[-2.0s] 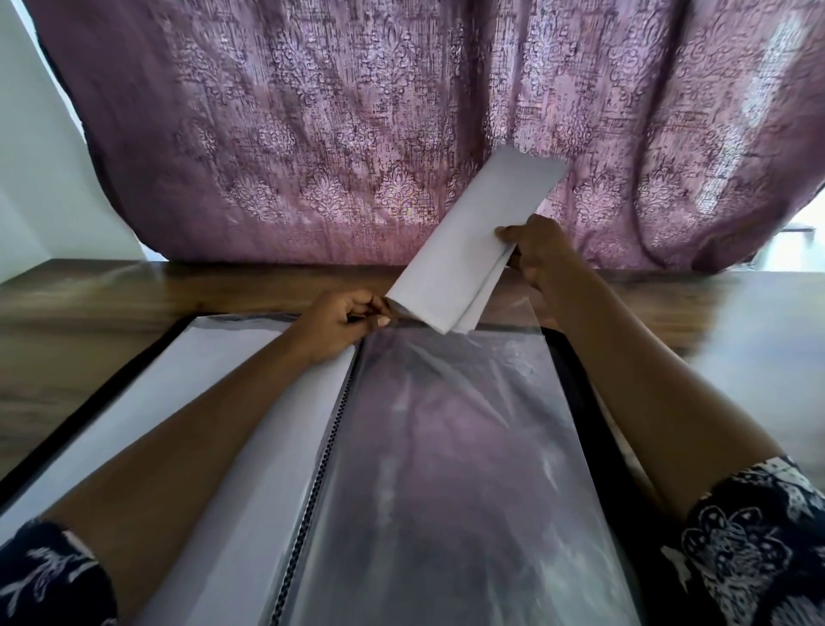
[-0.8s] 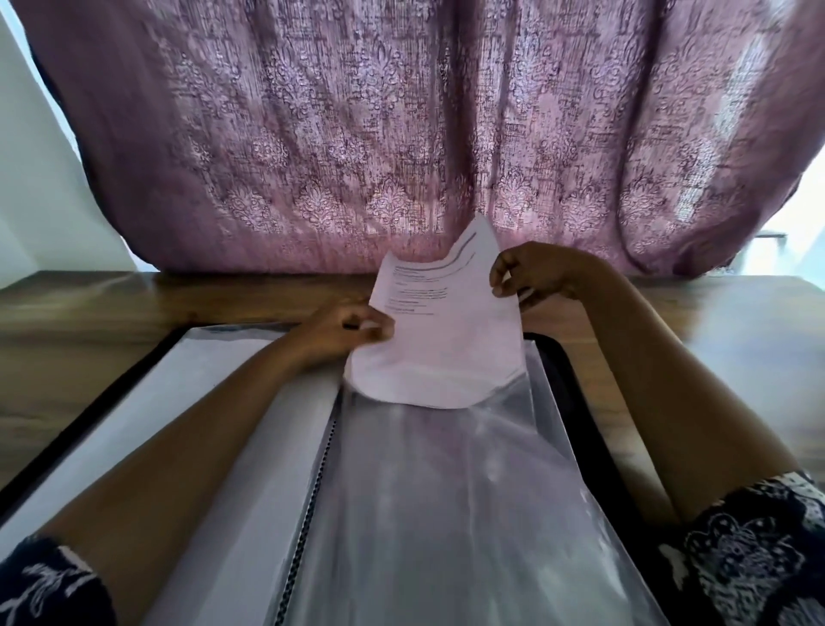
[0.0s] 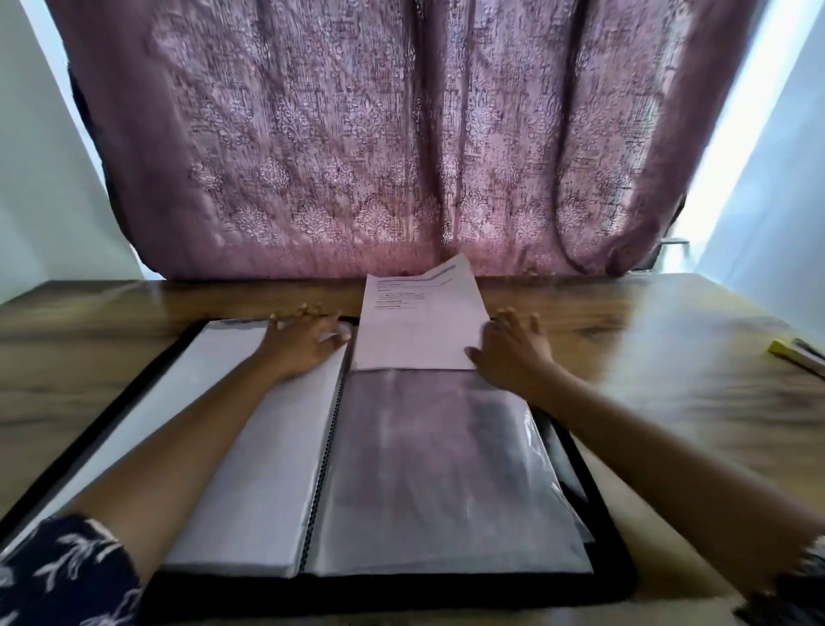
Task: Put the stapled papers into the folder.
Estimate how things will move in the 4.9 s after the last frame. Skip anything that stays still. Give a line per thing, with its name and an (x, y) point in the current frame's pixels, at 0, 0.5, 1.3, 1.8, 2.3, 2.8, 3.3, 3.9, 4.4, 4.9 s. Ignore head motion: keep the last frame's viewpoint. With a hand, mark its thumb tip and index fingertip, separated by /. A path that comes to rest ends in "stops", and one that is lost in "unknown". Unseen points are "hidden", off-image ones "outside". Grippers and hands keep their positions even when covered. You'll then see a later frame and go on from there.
stapled white papers: (421, 319) (421, 319) (419, 320) (423, 337) (438, 386) (441, 412) stops
left hand: (348, 334)/(337, 311) (343, 336)/(331, 314) (347, 327)/(337, 306) (345, 325)/(338, 304) (348, 327)/(335, 304) (346, 326)/(335, 304) (346, 324)/(334, 304) (265, 322)/(254, 318) (4, 510)/(20, 509) outside
right hand: (467, 346)/(487, 327) (449, 360)/(473, 338) (395, 281)/(403, 272) (391, 290)/(396, 285) (407, 311)/(402, 311) (362, 298)/(379, 296) (417, 341)/(440, 306) (411, 392)/(433, 344) (302, 339)/(294, 335) (244, 376)/(242, 367)

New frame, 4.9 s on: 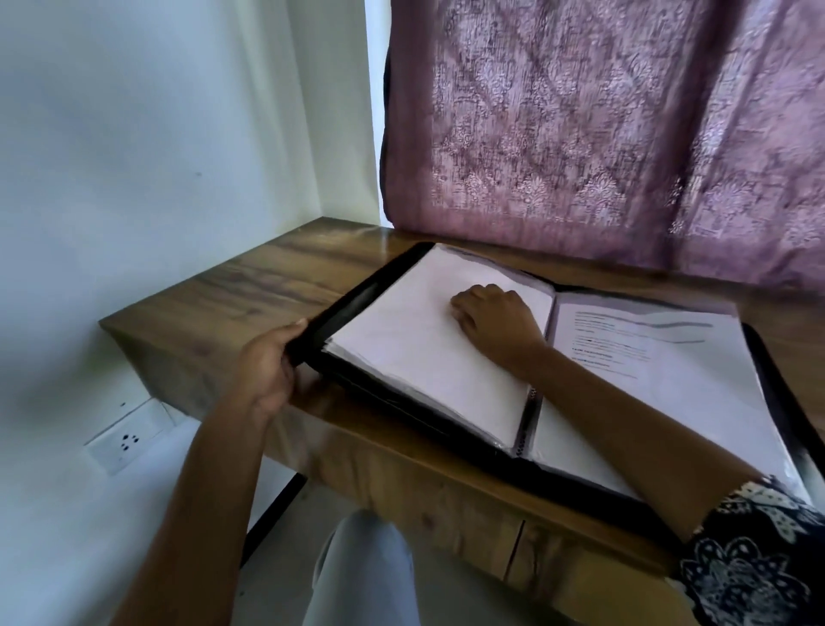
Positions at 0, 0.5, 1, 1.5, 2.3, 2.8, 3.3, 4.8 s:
black zippered folder: (535, 381) (551, 374) (693, 357) (611, 368) (585, 382) (596, 393) (589, 384) (525, 394)
left hand: (308, 324)/(329, 319) (318, 243)/(379, 234) (667, 408)/(688, 359) (618, 410)/(611, 371) (579, 359)/(556, 322) (544, 326)/(543, 290) (519, 306)/(524, 274) (510, 317)/(516, 282)
right hand: (463, 308)/(460, 301) (428, 184)/(408, 201) outside (741, 400)/(714, 371) (640, 345)/(659, 347) (595, 272)/(588, 270) (521, 271)/(506, 273) (637, 295)/(627, 292)

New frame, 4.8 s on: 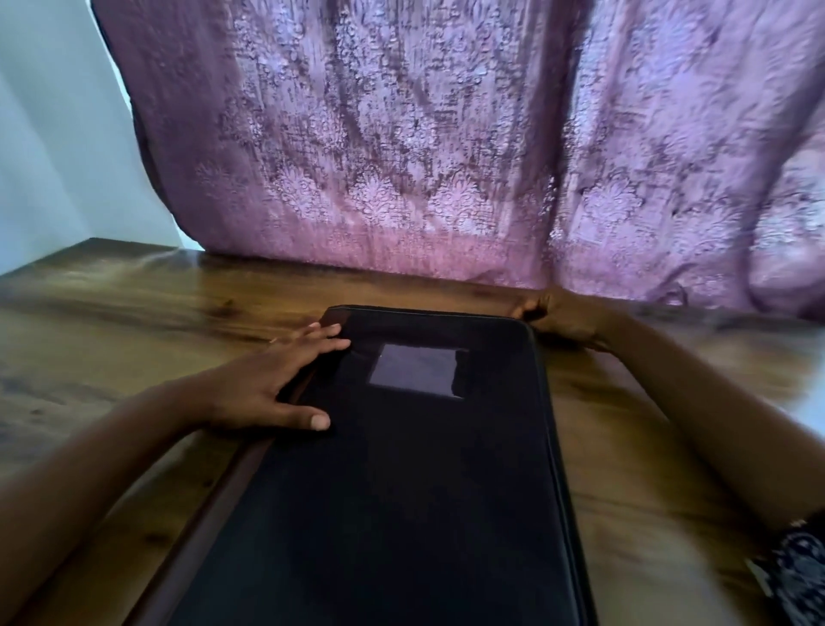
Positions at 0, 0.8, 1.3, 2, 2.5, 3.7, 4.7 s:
black zippered folder: (400, 471) (488, 455) (480, 441) (482, 380) (502, 375) (397, 441) outside
left hand: (327, 424)/(350, 344) (396, 420)/(367, 343) (398, 570)/(470, 439) (610, 495)/(543, 383) (634, 476)/(563, 374) (319, 415)/(289, 367) outside
right hand: (519, 333)/(506, 332) (628, 422)/(613, 424) (647, 411)/(629, 397) (699, 426)/(672, 408) (762, 475)/(740, 453) (495, 462)/(538, 403) outside/(64, 350)

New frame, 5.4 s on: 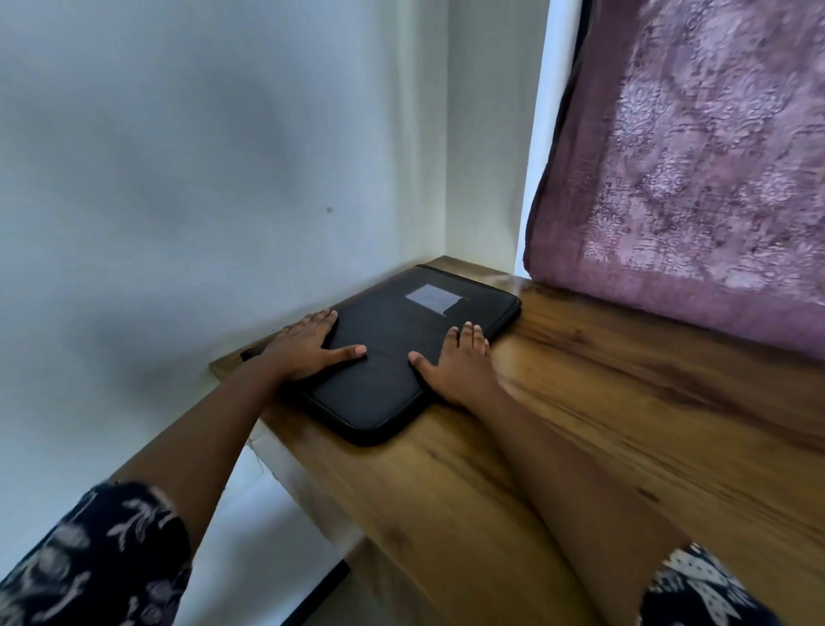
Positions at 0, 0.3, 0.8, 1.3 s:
left hand: (369, 348)/(332, 310) (407, 338)/(396, 313) outside unknown
right hand: (412, 351)/(457, 323) (497, 387)/(520, 340) unknown

